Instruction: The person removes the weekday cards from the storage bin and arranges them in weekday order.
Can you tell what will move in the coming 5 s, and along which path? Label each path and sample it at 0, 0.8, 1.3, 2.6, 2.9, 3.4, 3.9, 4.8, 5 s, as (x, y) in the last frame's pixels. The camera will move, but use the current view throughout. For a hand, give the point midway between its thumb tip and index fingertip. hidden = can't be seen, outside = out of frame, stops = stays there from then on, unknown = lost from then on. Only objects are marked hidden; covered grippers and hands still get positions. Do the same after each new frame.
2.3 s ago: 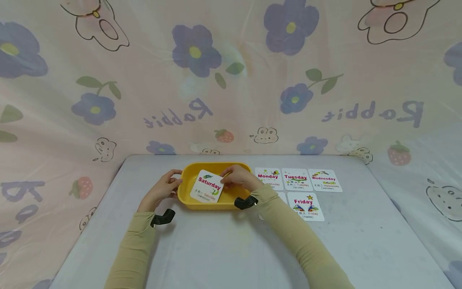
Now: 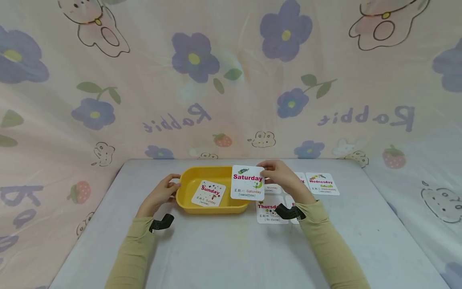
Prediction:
Saturday card: (248, 183) (302, 198) (327, 206) (335, 210) stops
right hand: (260, 171) (313, 184) (340, 193) (350, 202) (350, 201) (351, 198) (319, 176) (237, 175) (233, 175)

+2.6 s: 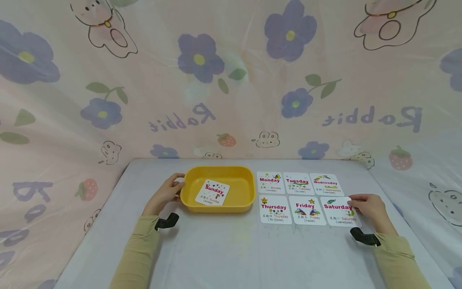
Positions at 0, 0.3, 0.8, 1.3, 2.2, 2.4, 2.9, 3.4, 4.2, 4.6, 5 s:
right hand: (355, 203) (355, 203) (355, 200) (323, 177) (241, 175) (237, 175) (233, 177) (229, 180) (223, 183) stops

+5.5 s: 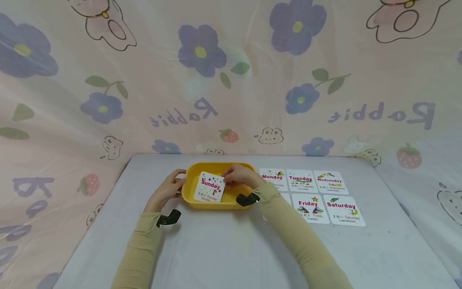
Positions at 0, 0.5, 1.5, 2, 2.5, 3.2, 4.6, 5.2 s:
Sunday card: (209, 187) (224, 176) (261, 172) (276, 181) (281, 206) (282, 231) (283, 241) (283, 242)
right hand: (225, 180) (238, 167) (279, 161) (296, 173) (298, 194) (295, 216) (297, 228) (298, 228)

